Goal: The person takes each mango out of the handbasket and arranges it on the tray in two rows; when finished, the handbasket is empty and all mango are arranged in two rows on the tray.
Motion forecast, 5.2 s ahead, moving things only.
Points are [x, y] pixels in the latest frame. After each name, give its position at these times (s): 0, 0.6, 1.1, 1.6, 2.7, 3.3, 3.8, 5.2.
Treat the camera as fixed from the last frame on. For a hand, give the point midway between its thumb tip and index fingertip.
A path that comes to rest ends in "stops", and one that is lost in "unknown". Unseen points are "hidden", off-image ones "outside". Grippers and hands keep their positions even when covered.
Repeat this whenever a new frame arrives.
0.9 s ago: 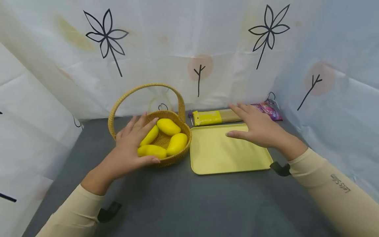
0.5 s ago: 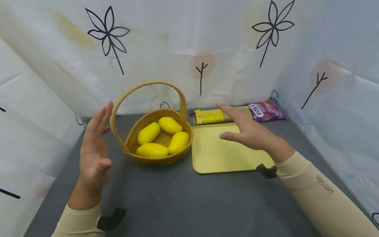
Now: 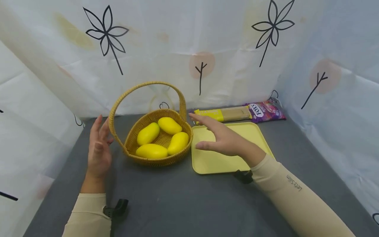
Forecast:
yellow mango: [178, 143] [178, 143] [175, 143] [170, 144] [181, 125] [202, 120] [208, 125] [210, 133]
left hand: [99, 128] [131, 139] [133, 142] stops
right hand: [191, 129] [161, 141] [165, 141] [167, 144] [179, 126] [200, 120] [208, 125] [212, 129]

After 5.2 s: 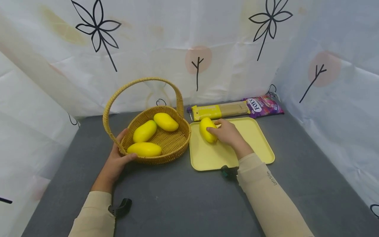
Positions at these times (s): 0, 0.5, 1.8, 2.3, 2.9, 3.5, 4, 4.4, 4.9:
yellow mango: [144, 149] [144, 149] [144, 149] [144, 149] [144, 149] [144, 149] [144, 150] [143, 149] [143, 135]
right hand: [210, 126] [211, 126] [202, 106] [178, 121] [148, 131] [141, 143] [142, 148] [143, 148] [145, 137]

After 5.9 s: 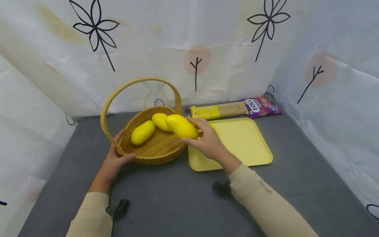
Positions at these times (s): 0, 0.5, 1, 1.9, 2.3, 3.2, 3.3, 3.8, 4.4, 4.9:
yellow mango: [182, 127] [206, 122] [227, 118] [230, 127] [230, 126] [229, 126] stops
right hand: [182, 129] [207, 123] [228, 118] [232, 123] stops

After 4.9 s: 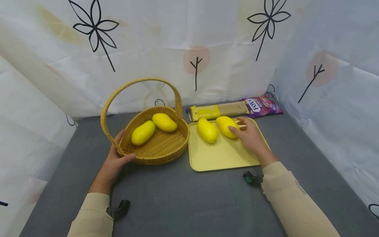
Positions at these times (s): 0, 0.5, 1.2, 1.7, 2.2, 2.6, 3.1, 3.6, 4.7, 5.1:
yellow mango: [165, 122] [165, 122] [165, 122] [165, 122] [165, 122] [165, 122] [163, 121] [160, 124] [153, 123] [154, 129]
right hand: [233, 121] [232, 115] [213, 116] [192, 121] [165, 126] [157, 120] [154, 119] [153, 127] [154, 123] [155, 129]

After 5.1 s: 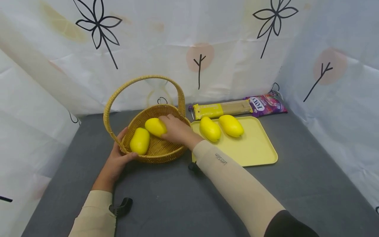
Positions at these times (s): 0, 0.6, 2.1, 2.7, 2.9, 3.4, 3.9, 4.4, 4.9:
yellow mango: [156, 127] [154, 126] [158, 118] [181, 129] [188, 131] [202, 144] [212, 151] stops
right hand: [158, 127] [157, 127] [161, 120] [183, 132] [191, 135] [206, 147] [214, 153] stops

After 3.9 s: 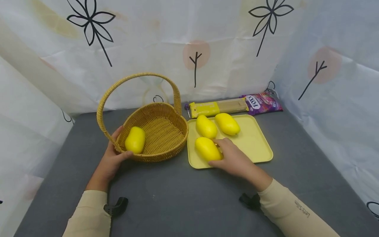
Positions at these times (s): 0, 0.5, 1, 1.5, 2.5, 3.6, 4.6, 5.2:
right hand: [210, 152] [210, 150] [211, 149] [211, 149] [212, 144] [194, 138] [143, 127] [134, 133]

